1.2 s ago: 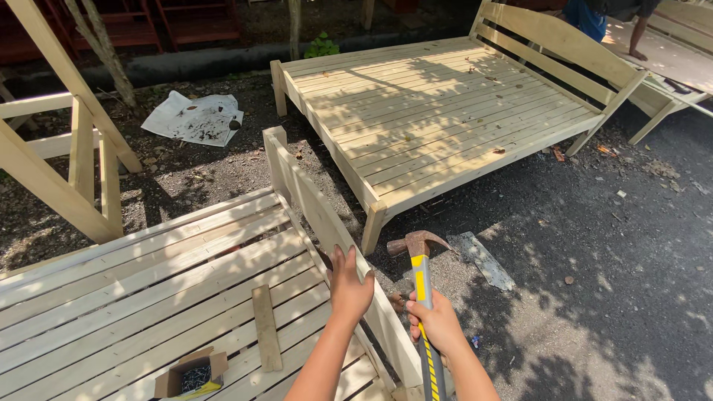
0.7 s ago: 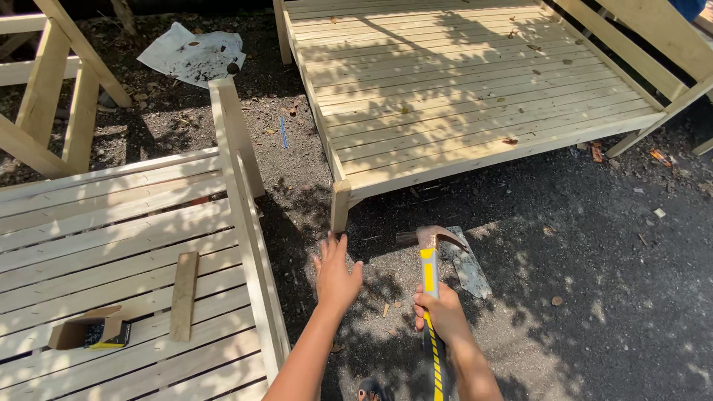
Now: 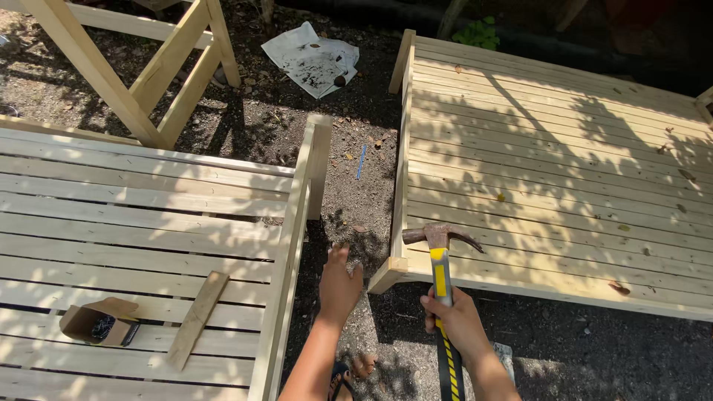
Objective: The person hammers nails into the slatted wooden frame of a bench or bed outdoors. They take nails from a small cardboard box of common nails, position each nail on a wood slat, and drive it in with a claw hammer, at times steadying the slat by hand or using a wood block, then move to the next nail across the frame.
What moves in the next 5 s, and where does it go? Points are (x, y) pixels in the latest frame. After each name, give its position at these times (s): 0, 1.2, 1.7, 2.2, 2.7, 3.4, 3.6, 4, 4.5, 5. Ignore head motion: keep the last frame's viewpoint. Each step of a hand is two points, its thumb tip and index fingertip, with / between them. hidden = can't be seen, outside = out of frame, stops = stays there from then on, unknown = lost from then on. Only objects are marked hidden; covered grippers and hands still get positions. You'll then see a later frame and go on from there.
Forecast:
claw hammer with yellow and black handle: (444, 307) (298, 65) (265, 15) (210, 31) (133, 63) outside outside outside outside outside
left hand: (361, 262)/(346, 241) (255, 118)/(231, 110) (225, 92)/(197, 97) (176, 116)/(166, 136) (126, 149)/(115, 175) (73, 220)/(75, 252) (63, 231)/(68, 263) (61, 250)/(52, 286) (59, 266)/(45, 305) (4, 274)/outside
right hand: (424, 300)/(429, 301) (288, 96)/(289, 95) (260, 59)/(257, 60) (212, 89)/(210, 95) (147, 115)/(153, 114) (30, 178)/(26, 181) (20, 203)/(3, 212) (21, 221)/outside outside outside

